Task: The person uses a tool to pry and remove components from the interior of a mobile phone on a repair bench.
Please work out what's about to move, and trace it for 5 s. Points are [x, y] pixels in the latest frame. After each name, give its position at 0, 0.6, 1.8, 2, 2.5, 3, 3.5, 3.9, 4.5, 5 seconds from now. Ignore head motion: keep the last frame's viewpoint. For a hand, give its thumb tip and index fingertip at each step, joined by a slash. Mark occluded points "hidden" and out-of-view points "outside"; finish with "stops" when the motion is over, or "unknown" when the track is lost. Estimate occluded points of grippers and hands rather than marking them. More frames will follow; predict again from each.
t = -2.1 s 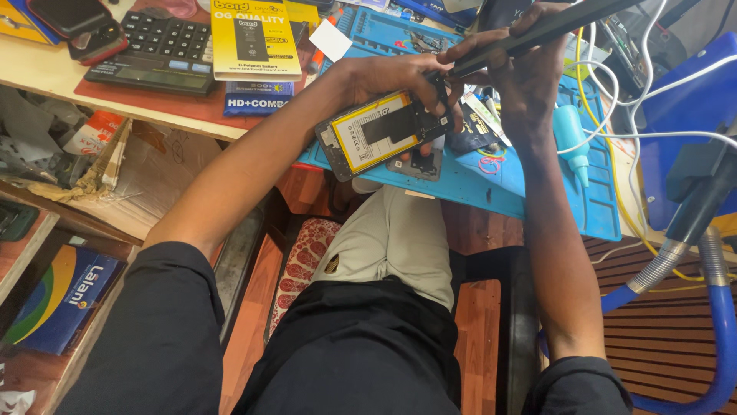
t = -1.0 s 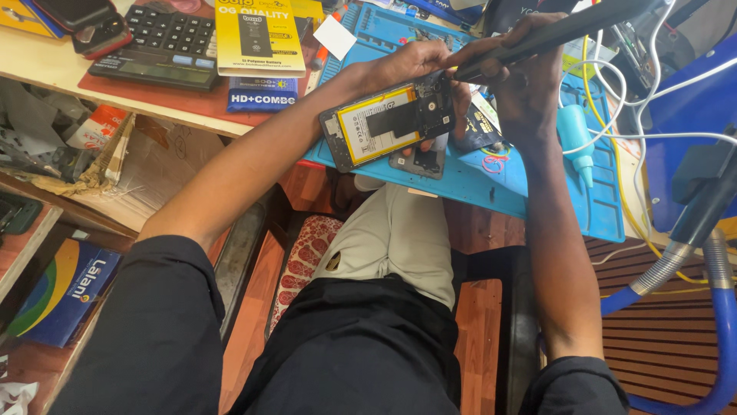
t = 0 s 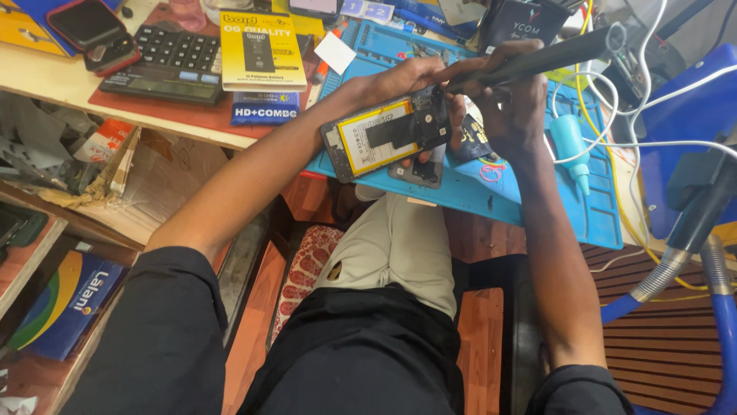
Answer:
opened phone with yellow-edged battery: [387, 133] [389, 138] [386, 134] [384, 134] [379, 114] [367, 105] [368, 116] [367, 115] [377, 143] [374, 142]
black electric screwdriver: [539, 61] [530, 56] [536, 51] [537, 50] [550, 27] [439, 128] [420, 140] [454, 108] [444, 86] [444, 99]
left hand: [444, 66]/[463, 113] [444, 72]/[458, 120] [444, 61]/[455, 120] [444, 58]/[455, 119] [439, 21]/[455, 87] [422, 8]/[433, 90] [417, 23]/[432, 102] [417, 9]/[431, 98] [418, 84]/[437, 124] [431, 56]/[435, 142]
right hand: [465, 81]/[485, 64] [470, 76]/[495, 64] [467, 76]/[491, 64] [466, 76]/[491, 63] [522, 54]/[530, 32] [427, 145]/[425, 122] [420, 155]/[418, 133] [447, 130]/[437, 112] [430, 107]/[431, 93] [430, 110]/[434, 90]

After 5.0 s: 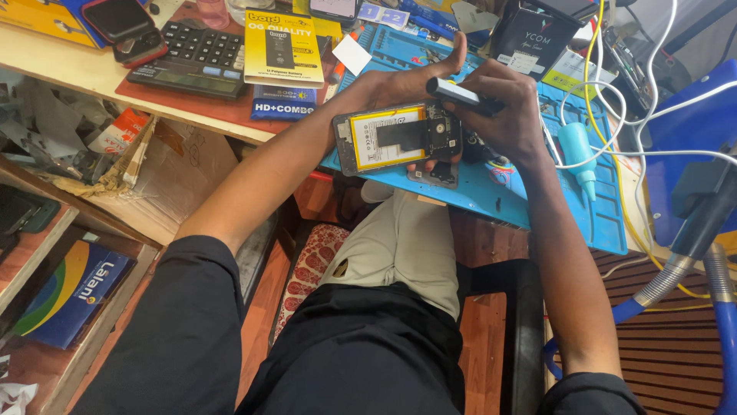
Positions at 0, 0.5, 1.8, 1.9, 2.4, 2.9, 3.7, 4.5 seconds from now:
opened phone with yellow-edged battery: [396, 137] [399, 132] [445, 31] [435, 33] [404, 43] [396, 40] [426, 53] [421, 64]
black electric screwdriver: [466, 98] [485, 83] [564, 53] [551, 55] [452, 112] [439, 118] [517, 49] [492, 68]
left hand: [458, 55]/[454, 140] [459, 35]/[459, 120] [460, 66]/[459, 30] [456, 71]/[449, 29] [416, 63]/[406, 44] [415, 79]/[404, 51] [453, 98]/[457, 61] [439, 114]/[440, 76]
right hand: [451, 109]/[457, 89] [463, 100]/[460, 85] [498, 70]/[505, 57] [492, 80]/[495, 65] [445, 146]/[445, 132] [442, 144]/[456, 125] [485, 74]/[488, 77] [462, 97]/[463, 90]

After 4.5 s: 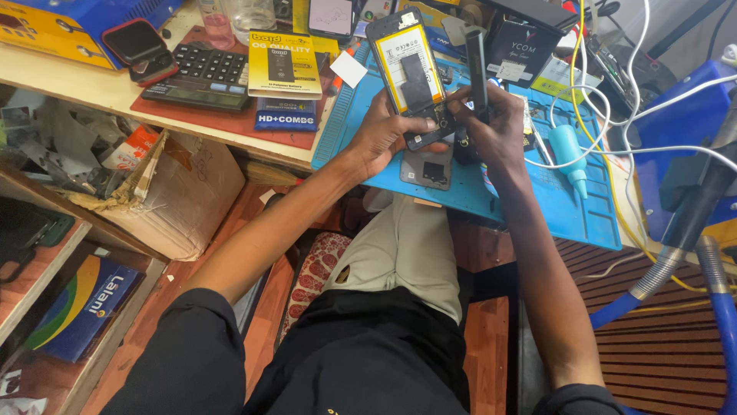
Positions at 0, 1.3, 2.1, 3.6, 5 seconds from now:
opened phone with yellow-edged battery: [411, 78] [411, 83] [406, 87] [396, 77] [363, 73]
black electric screwdriver: [479, 81] [472, 86] [464, 81] [540, 75] [414, 101]
left hand: [431, 125]/[430, 89] [432, 127]/[431, 92] [429, 122]/[428, 100] [424, 115]/[430, 95] [394, 83]/[402, 75]
right hand: [452, 108]/[452, 101] [444, 119]/[447, 108] [453, 121]/[447, 101] [502, 80]/[524, 64] [418, 132]/[420, 120]

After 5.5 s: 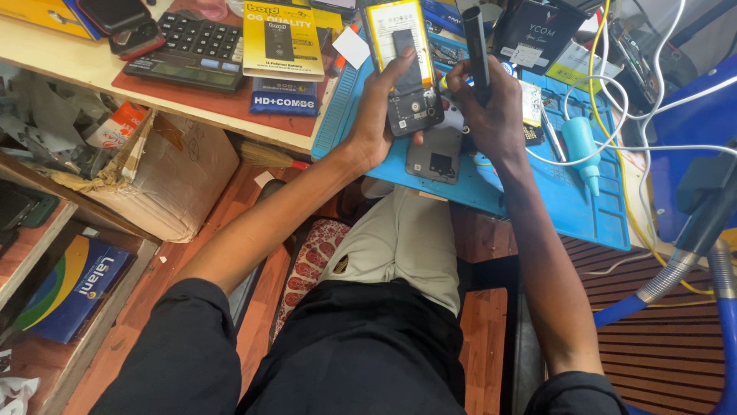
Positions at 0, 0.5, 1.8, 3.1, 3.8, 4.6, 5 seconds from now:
black electric screwdriver: [478, 60] [470, 69] [542, 43] [547, 55] [540, 61] stops
left hand: [405, 49]/[436, 68] [405, 44]/[439, 70] [373, 36]/[432, 56] [373, 38]/[439, 69] [375, 40]/[434, 73] stops
right hand: [450, 80]/[455, 77] [449, 94]/[446, 83] [519, 52]/[538, 27] [488, 68]/[511, 60] [476, 74]/[501, 69] [471, 77]/[496, 69] [467, 79]/[495, 69]

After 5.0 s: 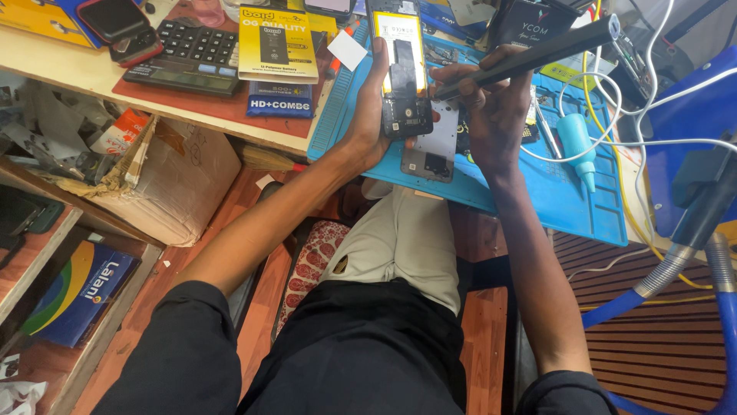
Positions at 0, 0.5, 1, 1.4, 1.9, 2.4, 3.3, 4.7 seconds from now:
opened phone with yellow-edged battery: [401, 66] [401, 66] [368, 56] [358, 51] [358, 53] [397, 64] [398, 65] [393, 62]
black electric screwdriver: [527, 59] [527, 59] [531, 37] [442, 107] [426, 119] [496, 51] [450, 79] [450, 81]
left hand: [371, 47]/[428, 73] [373, 46]/[428, 72] [348, 43]/[398, 57] [326, 42]/[383, 49] [330, 48]/[386, 51] [349, 39]/[426, 54] [357, 42]/[419, 52] [355, 41]/[413, 50]
right hand: [460, 79]/[488, 69] [462, 78]/[488, 68] [479, 78]/[488, 59] [440, 129]/[437, 118] [432, 142]/[444, 124] [465, 83]/[468, 87] [436, 105]/[435, 97] [442, 110]/[440, 100]

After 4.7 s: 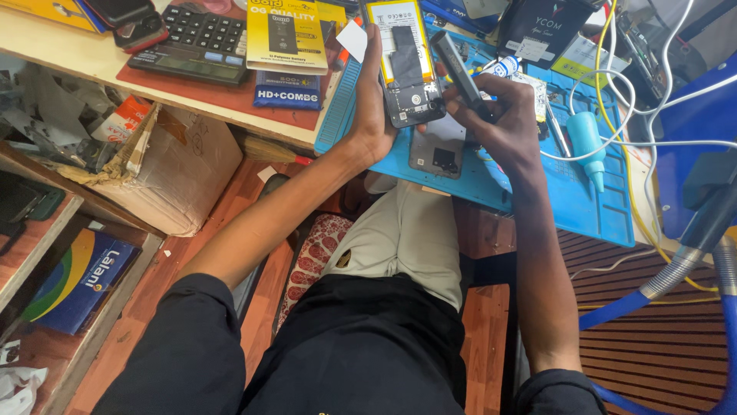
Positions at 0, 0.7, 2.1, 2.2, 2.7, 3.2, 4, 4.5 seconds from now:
opened phone with yellow-edged battery: [403, 55] [375, 49] [421, 61] [421, 62] [419, 63] [416, 59] [412, 58] [408, 60]
black electric screwdriver: [461, 76] [430, 128] [466, 91] [464, 97] [453, 111] [462, 106] [515, 59] [538, 71]
left hand: [366, 33]/[423, 43] [338, 36]/[396, 36] [407, 42]/[460, 58] [407, 41]/[451, 53] [409, 43]/[460, 68] [405, 35]/[453, 61] [405, 37]/[451, 60] [400, 38]/[445, 61]
right hand: [452, 106]/[450, 96] [433, 154]/[429, 137] [448, 114]/[452, 101] [444, 116]/[446, 103] [441, 121]/[451, 105] [446, 122]/[453, 106] [498, 79]/[500, 47] [486, 89]/[505, 75]

